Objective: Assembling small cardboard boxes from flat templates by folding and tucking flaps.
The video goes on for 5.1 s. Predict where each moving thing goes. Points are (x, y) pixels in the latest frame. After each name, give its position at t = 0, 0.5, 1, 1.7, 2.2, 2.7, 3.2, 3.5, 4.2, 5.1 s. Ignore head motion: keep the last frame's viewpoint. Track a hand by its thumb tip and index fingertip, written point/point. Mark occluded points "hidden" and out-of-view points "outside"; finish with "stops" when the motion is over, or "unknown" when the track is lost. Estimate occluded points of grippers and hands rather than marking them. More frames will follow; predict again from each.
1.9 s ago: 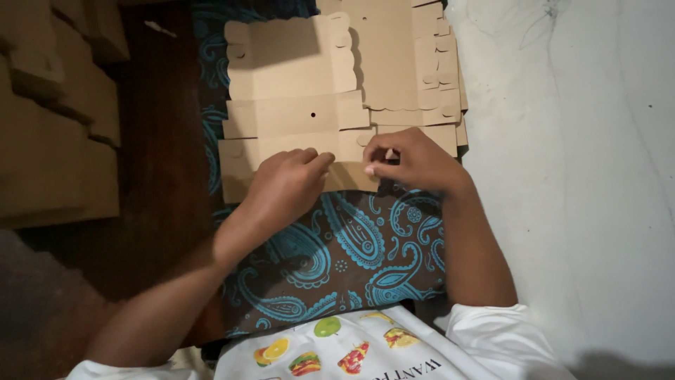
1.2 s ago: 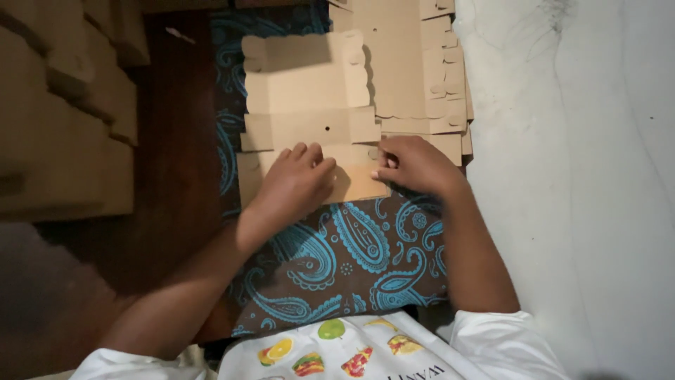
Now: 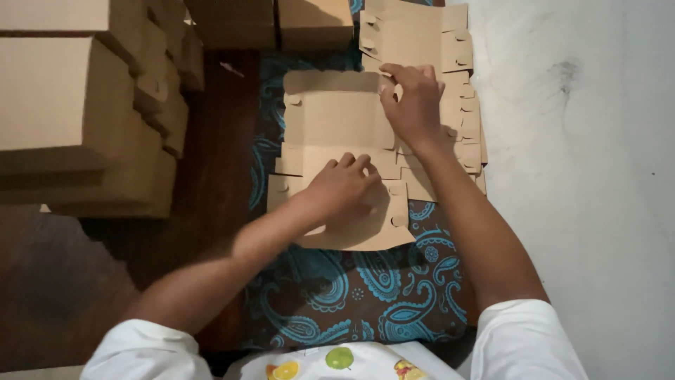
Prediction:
left hand: (374, 208)/(374, 178) (375, 249)/(378, 199) (371, 170)/(373, 158) (380, 130)/(381, 106) (377, 137)/(382, 108) (378, 140)/(384, 110) (379, 135)/(381, 109) (377, 137)/(381, 110) (371, 124)/(372, 108) (369, 130)/(372, 130)
right hand: (388, 83)/(378, 69) (384, 105)/(381, 93) (382, 113)/(380, 100) (376, 120)/(375, 106) (391, 114)/(382, 105) (387, 120)/(383, 101) (381, 118)/(382, 103) (381, 119)/(383, 105) (379, 112)/(385, 104) (375, 113)/(378, 107)

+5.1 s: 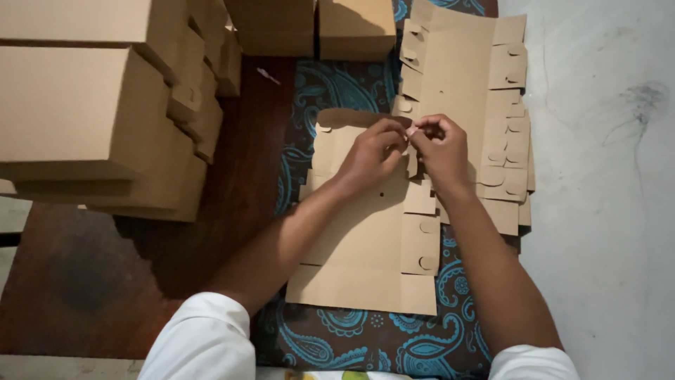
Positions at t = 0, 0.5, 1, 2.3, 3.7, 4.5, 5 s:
left hand: (401, 148)/(404, 149) (343, 91)/(332, 76) (339, 118)/(335, 126) (333, 112)/(332, 101) (338, 114)/(334, 114) (341, 112)/(341, 119) (342, 115)/(341, 113)
right hand: (409, 131)/(413, 124) (419, 127)/(424, 119) (345, 153)/(340, 133) (342, 155)/(339, 121) (346, 155)/(340, 133) (344, 146)/(342, 115) (344, 148)/(345, 119)

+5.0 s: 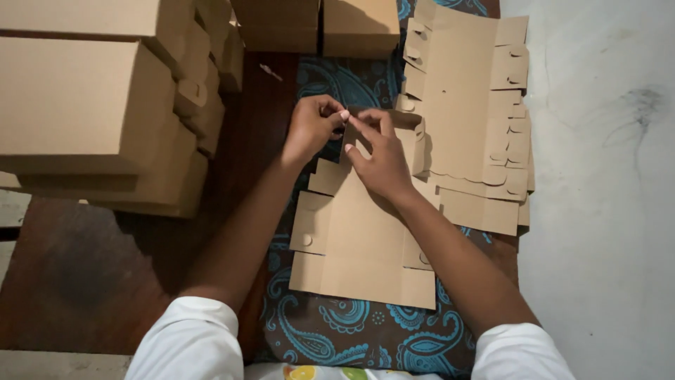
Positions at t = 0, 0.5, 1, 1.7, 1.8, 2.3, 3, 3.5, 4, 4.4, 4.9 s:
brown cardboard box template: (370, 187) (369, 187) (367, 181) (362, 152) (362, 154) (364, 166) (368, 182) (365, 180) stops
left hand: (345, 113)/(344, 111) (351, 113)/(346, 112) (337, 107)/(334, 106) (391, 207)/(391, 150) (394, 215)/(388, 153) (394, 208)/(397, 156) (399, 204)/(416, 185) (398, 203)/(412, 190) (398, 204)/(413, 190) (398, 200)/(410, 189) (399, 195)/(406, 183)
right hand: (347, 146)/(349, 117) (350, 156)/(356, 110) (355, 156)/(344, 128) (404, 138)/(408, 124) (413, 137)/(408, 129) (407, 162)/(408, 155) (404, 205)/(427, 179) (431, 197)/(433, 174) (412, 189)/(420, 174) (408, 189)/(414, 175) (422, 190)/(422, 174)

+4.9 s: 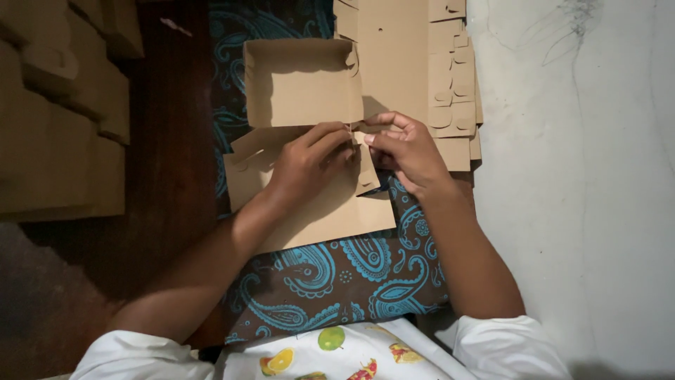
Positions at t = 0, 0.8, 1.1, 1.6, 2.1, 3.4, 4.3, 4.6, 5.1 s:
brown cardboard box template: (304, 135) (306, 135) (306, 134) (309, 131) (317, 124) (329, 135) stops
left hand: (345, 149)/(350, 135) (345, 152)/(352, 135) (345, 151)/(351, 134) (350, 156)/(356, 135) (341, 149)/(340, 141) (253, 145)/(248, 134) (270, 143)/(260, 119) (269, 142)/(261, 121) (272, 146)/(267, 121)
right hand: (370, 140)/(368, 123) (356, 142)/(356, 130) (347, 144)/(351, 132) (358, 141)/(364, 146) (363, 135)/(374, 144) (285, 170)/(283, 145) (274, 160)/(272, 148) (271, 162)/(273, 148) (281, 155)/(276, 147)

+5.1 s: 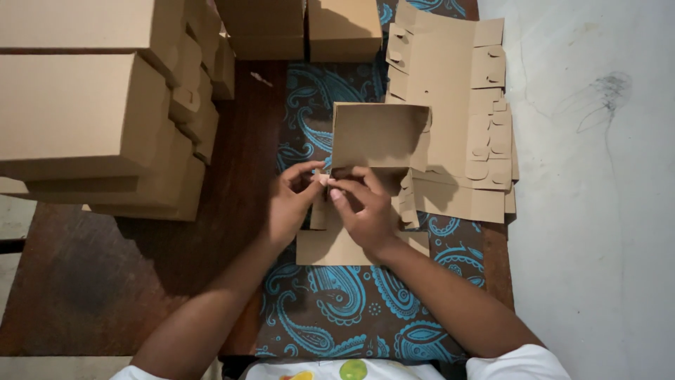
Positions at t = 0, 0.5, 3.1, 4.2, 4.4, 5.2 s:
brown cardboard box template: (371, 174) (366, 174) (364, 178) (350, 140) stops
left hand: (325, 180)/(324, 159) (327, 178)/(323, 170) (321, 181)/(315, 174) (370, 183)/(366, 160) (417, 219)/(409, 204) (395, 205)/(390, 181)

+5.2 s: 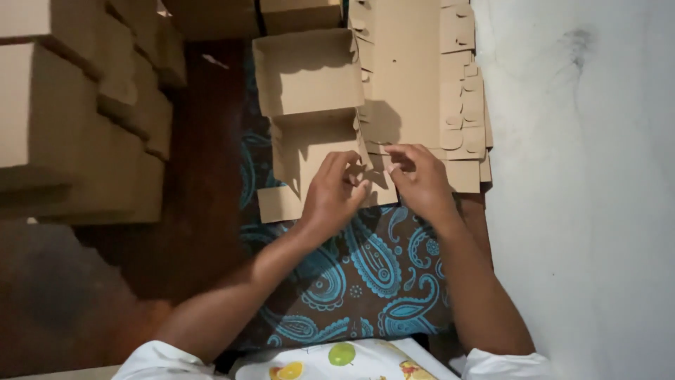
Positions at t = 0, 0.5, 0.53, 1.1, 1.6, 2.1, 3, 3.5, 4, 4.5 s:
brown cardboard box template: (314, 120) (315, 118) (315, 118) (316, 121) (322, 123) (324, 117) stops
left hand: (367, 185)/(359, 160) (379, 194)/(363, 151) (384, 199)/(364, 151) (365, 201)/(370, 156) (371, 172)/(361, 158) (370, 167)/(368, 144) (371, 169)/(369, 147) (368, 171)/(370, 146) (367, 169)/(366, 144) (371, 176)/(372, 154)
right hand: (391, 167)/(384, 147) (387, 166)/(384, 137) (385, 165)/(384, 136) (377, 154)/(378, 134) (375, 159)/(373, 129) (372, 165)/(376, 127) (371, 168)/(380, 129) (374, 166)/(381, 139) (378, 163)/(380, 146) (376, 169)/(379, 155)

